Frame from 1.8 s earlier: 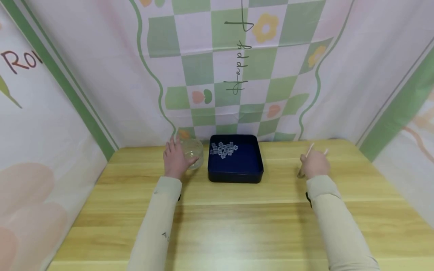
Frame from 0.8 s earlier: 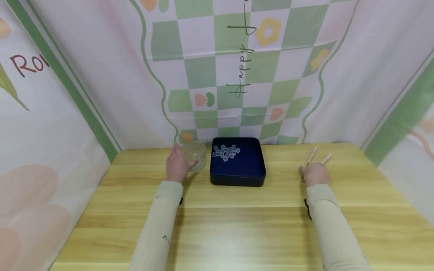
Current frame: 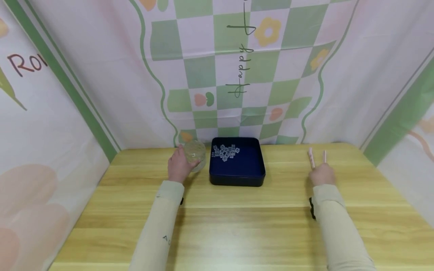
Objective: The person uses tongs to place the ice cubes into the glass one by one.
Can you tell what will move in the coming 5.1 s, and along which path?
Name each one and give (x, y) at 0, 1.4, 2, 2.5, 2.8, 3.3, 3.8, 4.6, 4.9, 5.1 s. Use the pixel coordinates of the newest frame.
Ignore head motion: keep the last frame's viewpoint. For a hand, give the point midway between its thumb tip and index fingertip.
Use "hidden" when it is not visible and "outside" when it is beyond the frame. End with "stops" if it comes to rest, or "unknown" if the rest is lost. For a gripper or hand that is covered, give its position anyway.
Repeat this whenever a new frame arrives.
pink tongs: (319, 164) (315, 157) (300, 146) (287, 135) (275, 133) (258, 143) (246, 154) (239, 161) stops
right hand: (322, 174) (326, 163) (311, 150) (301, 139) (290, 137) (272, 143) (260, 156) (251, 163) stops

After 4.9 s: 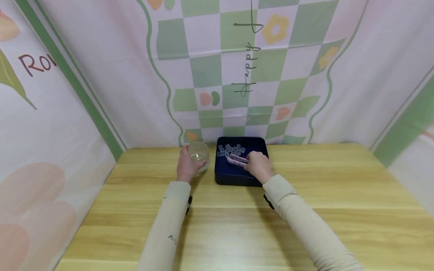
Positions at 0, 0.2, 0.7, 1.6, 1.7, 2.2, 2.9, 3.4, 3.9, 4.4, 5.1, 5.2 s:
pink tongs: (243, 161) (244, 161) (245, 161) (251, 155) (251, 152) (238, 149) (223, 155) (223, 155) (224, 154) (237, 147) (249, 155) (249, 156)
clear ice cube: hidden (229, 158) (231, 157) (235, 149) (235, 146) (221, 142) (205, 149) (206, 150) hidden hidden hidden hidden
right hand: (255, 163) (255, 164) (257, 163) (264, 158) (265, 156) (252, 152) (235, 158) (235, 159) (236, 157) (250, 151) (262, 157) (263, 158)

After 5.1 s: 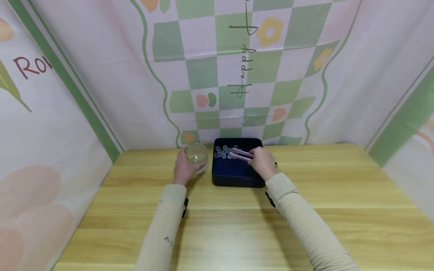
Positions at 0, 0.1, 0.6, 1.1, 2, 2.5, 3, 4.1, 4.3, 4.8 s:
pink tongs: (246, 156) (246, 157) (246, 157) (247, 158) (247, 159) (247, 159) (249, 159) (245, 147) (239, 146) (224, 151)
clear ice cube: hidden hidden hidden hidden hidden (233, 157) (234, 157) (227, 141) (220, 141) (205, 147)
right hand: (258, 157) (259, 158) (260, 159) (260, 159) (260, 160) (260, 160) (261, 160) (258, 149) (252, 149) (236, 153)

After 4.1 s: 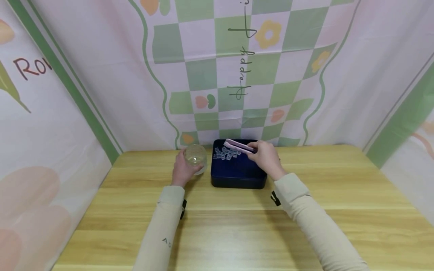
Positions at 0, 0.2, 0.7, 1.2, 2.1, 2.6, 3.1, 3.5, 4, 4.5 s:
pink tongs: (244, 148) (238, 147) (223, 152) (218, 155) (216, 156) (219, 151) (232, 146) (240, 150) (245, 155) (245, 156)
clear ice cube: (226, 142) (219, 142) (205, 148) (201, 153) (199, 154) hidden hidden hidden hidden hidden
right hand: (257, 150) (251, 150) (235, 154) (231, 157) (228, 158) (232, 154) (246, 149) (253, 153) (257, 156) (258, 158)

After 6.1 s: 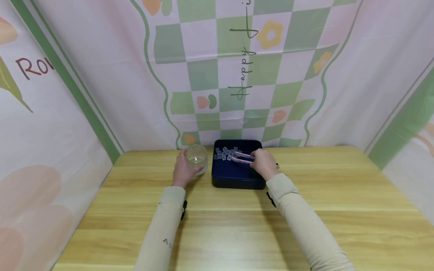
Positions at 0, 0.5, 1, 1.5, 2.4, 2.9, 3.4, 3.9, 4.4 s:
pink tongs: (248, 158) (247, 159) (247, 160) (248, 159) (242, 147) (226, 149) (217, 155) (217, 156) (219, 153)
clear ice cube: hidden (234, 156) (233, 157) (234, 156) (225, 141) (208, 144) (200, 152) (200, 153) hidden
right hand: (260, 159) (260, 160) (260, 161) (261, 161) (255, 150) (239, 151) (230, 157) (229, 158) (232, 155)

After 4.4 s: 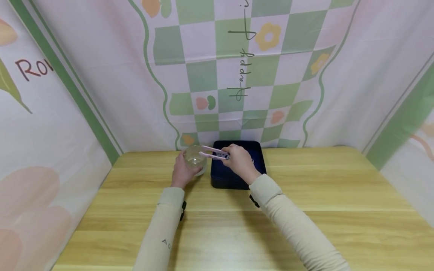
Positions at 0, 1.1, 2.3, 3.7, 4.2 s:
pink tongs: (218, 154) (240, 155) (239, 159) (244, 161) (245, 162)
right hand: (231, 156) (253, 157) (252, 161) (256, 162) (257, 163)

